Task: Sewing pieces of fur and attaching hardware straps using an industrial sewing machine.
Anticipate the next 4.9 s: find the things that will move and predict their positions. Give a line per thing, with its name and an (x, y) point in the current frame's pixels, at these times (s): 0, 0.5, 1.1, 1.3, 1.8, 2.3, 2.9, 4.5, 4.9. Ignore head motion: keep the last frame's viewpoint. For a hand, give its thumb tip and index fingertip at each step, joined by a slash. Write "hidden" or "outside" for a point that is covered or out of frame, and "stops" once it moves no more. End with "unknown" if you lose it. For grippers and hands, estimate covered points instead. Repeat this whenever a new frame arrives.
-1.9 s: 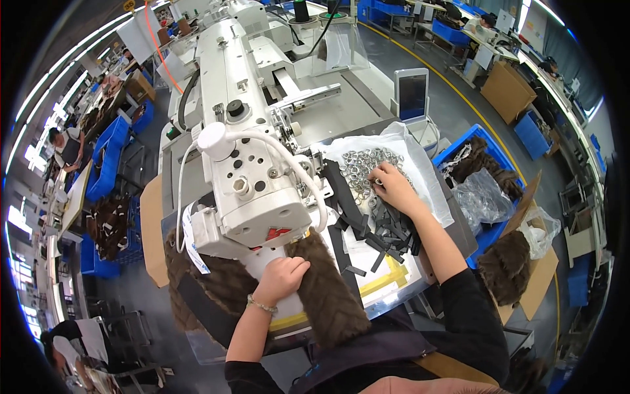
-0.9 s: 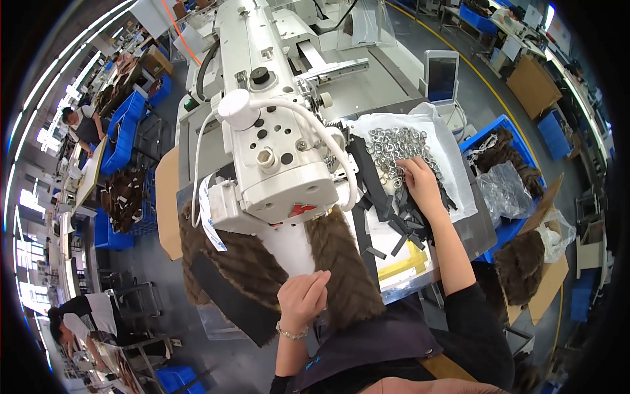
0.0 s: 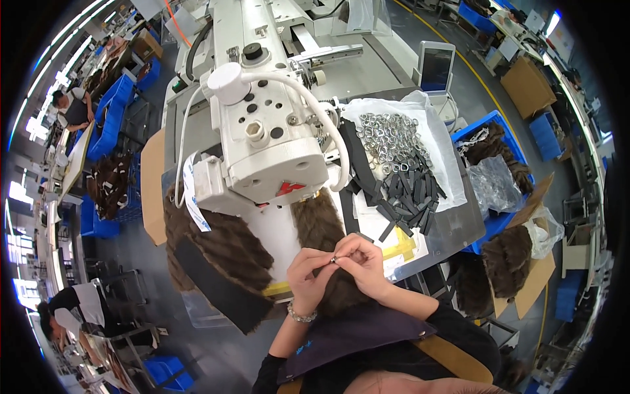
metal D-ring: (334, 259) (321, 253) (315, 249) (316, 249) (323, 245) (321, 247) hidden (321, 228) (324, 228)
short black webbing tab: (365, 237) (362, 238) (358, 237) (359, 242) (331, 255) (325, 255) (336, 250) (325, 239) (325, 239)
left hand: (338, 264)/(332, 253) (317, 256)/(314, 253) (314, 254)/(311, 249) (314, 251)/(311, 248) (320, 251)/(317, 240) (314, 253)/(314, 241) (326, 260)/(331, 248) (319, 233)/(319, 223) (319, 232)/(322, 223)
right hand: (336, 262)/(337, 254) (365, 244)/(371, 235) (365, 240)/(367, 233) (366, 243)/(368, 238) (335, 254)/(351, 248) (328, 257)/(345, 254) (339, 256)/(349, 254) (326, 234)/(340, 226) (327, 235)/(336, 227)

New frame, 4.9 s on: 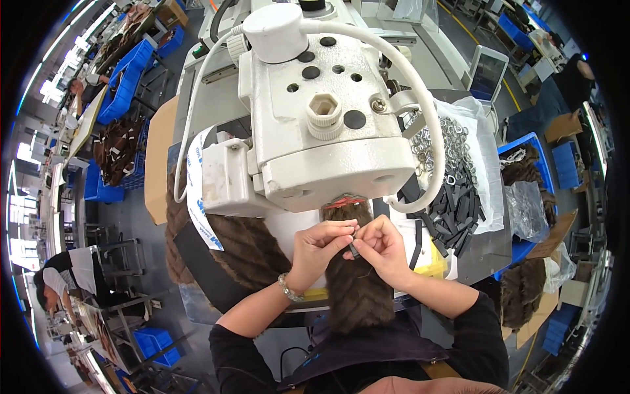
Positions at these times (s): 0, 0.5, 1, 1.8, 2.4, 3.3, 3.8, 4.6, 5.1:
metal D-ring: (353, 234) (346, 227) (344, 222) (346, 205) (347, 204) (344, 210) hidden hidden hidden
short black webbing tab: (354, 249) (345, 241) (342, 238) (350, 212) hidden hidden hidden hidden hidden
left hand: (347, 239)/(351, 229) (337, 232)/(343, 221) (337, 226)/(342, 214) (341, 228)/(341, 210) (341, 223)/(337, 201) (340, 231)/(338, 208) (337, 229)/(336, 208) (338, 229)/(336, 208) (338, 226)/(336, 201)
right hand: (357, 244)/(368, 236) (346, 256)/(344, 232) (350, 238)/(348, 230) (354, 214)/(351, 207) (356, 212)/(355, 203) (352, 222)/(351, 216) (353, 222)/(349, 215) (352, 215)/(348, 207) (350, 213)/(344, 204)

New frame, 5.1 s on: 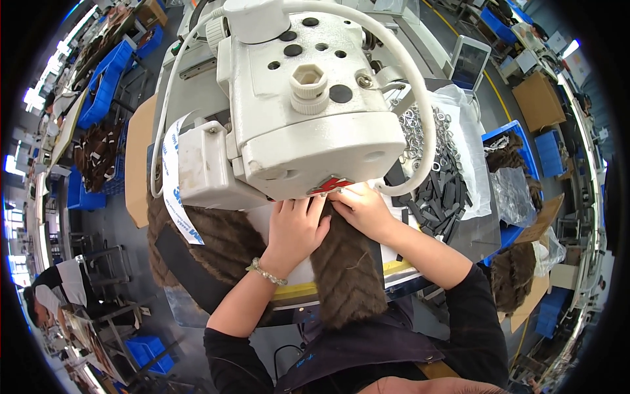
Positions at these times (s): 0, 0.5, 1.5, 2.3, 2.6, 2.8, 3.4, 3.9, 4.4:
right hand: (336, 204)/(329, 195) (334, 212)/(332, 202) (332, 191)/(333, 185) (330, 188)/(336, 185) (338, 203)/(335, 190) (345, 217)/(334, 191) (340, 219)/(331, 189) (340, 216)/(332, 187) (334, 211)/(329, 184)

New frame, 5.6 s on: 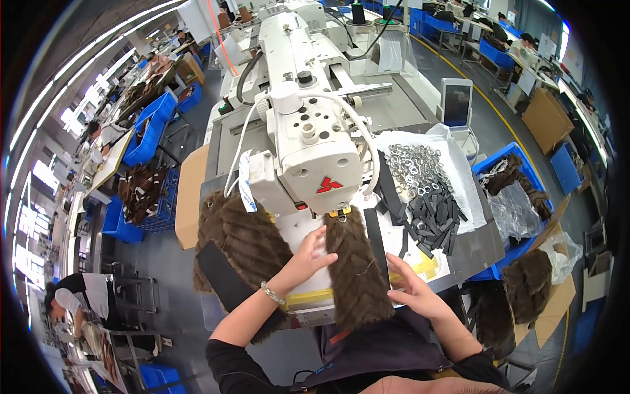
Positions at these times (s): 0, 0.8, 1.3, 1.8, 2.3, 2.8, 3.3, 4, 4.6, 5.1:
brown fur strip: (357, 269) (363, 290) (351, 302) (354, 305) (353, 305) (354, 304) (353, 310) (351, 303) (346, 305) (340, 310)
metal D-ring: (342, 219) (363, 281) (349, 298) (352, 301) (350, 301) (349, 298) hidden hidden (344, 302) (348, 307)
short black webbing tab: (341, 212) (362, 271) (349, 289) (351, 292) (349, 293) (348, 290) hidden hidden hidden hidden
left hand: (336, 257)/(325, 226) (352, 293)/(351, 257) (343, 301)/(330, 263) (338, 286)/(338, 283) (335, 286)/(337, 285) (334, 284)/(319, 263) (329, 300)/(303, 274) (341, 293)/(328, 272) (337, 292)/(330, 287) (324, 297)/(312, 278)
right hand: (387, 294)/(385, 256) (364, 280)/(361, 260) (352, 299)/(351, 286) (355, 289)/(354, 288) (358, 281)/(350, 285) (356, 281)/(352, 286) (359, 298)/(352, 290) (348, 305)/(355, 295) (341, 298)/(347, 295) (334, 310)/(340, 303)

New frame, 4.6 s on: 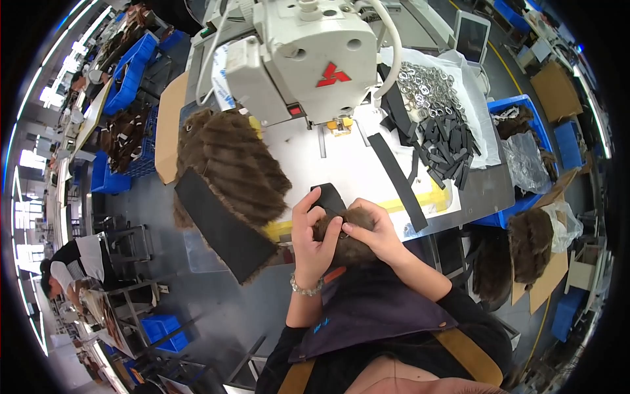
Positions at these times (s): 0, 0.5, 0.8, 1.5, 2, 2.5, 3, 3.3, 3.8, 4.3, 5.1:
brown fur strip: (345, 236) (339, 240) (339, 247) (347, 256) (539, 250) (516, 242) (534, 241) stops
metal D-ring: (345, 232) (350, 240) (352, 244) (358, 255) hidden hidden hidden hidden hidden hidden hidden
long black webbing strap: (398, 181) (398, 181) (398, 181) (398, 181) (398, 181) (398, 181) (385, 183) (384, 177) (362, 173) (369, 169) (372, 173)
short black webbing tab: (411, 178) (411, 178) (411, 178) hidden hidden hidden (399, 189) (400, 193) (404, 195) (404, 198) (403, 203)
left hand: (336, 220)/(328, 214) (321, 226)/(307, 203) (317, 224)/(310, 214) (314, 192)/(282, 163) (374, 188)/(369, 145) (402, 228)/(418, 194) (396, 238)/(413, 212) (386, 225)/(397, 214) (349, 196)/(362, 187) (360, 189)/(370, 181) (366, 200)/(378, 192)
right hand: (341, 227)/(347, 224) (332, 242)/(338, 233) (331, 249)/(333, 235) (368, 256)/(360, 236) (572, 250)/(573, 240) (538, 255)/(542, 257) (561, 211)/(573, 212) (449, 191)/(446, 176) (398, 195)/(389, 169) (373, 195)/(356, 172) (379, 187)/(365, 178)

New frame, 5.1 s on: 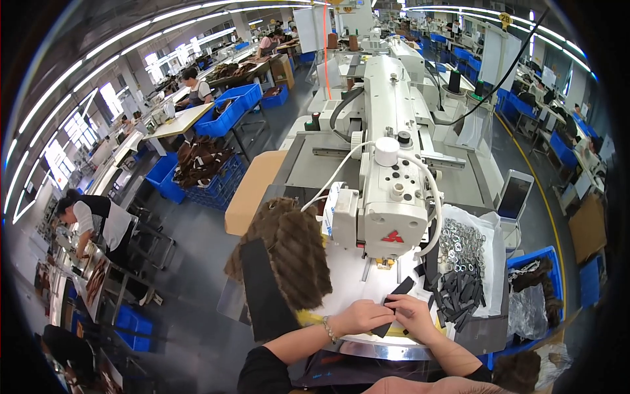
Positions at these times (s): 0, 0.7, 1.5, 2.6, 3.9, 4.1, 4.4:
long black webbing strap: (395, 301) (399, 290) (400, 285) (377, 279) (386, 278) stops
left hand: (382, 320)/(393, 317) (383, 320)/(394, 316) (378, 316)/(390, 309) (367, 302)/(378, 296) (370, 300)/(379, 296) (371, 301)/(379, 296) (372, 297)/(379, 291)
right hand: (395, 313)/(388, 303) (398, 310)/(398, 286) (393, 316)/(389, 296) (391, 314)/(390, 292) (394, 286)/(391, 263) (396, 286)/(394, 264) (396, 288)/(394, 268)

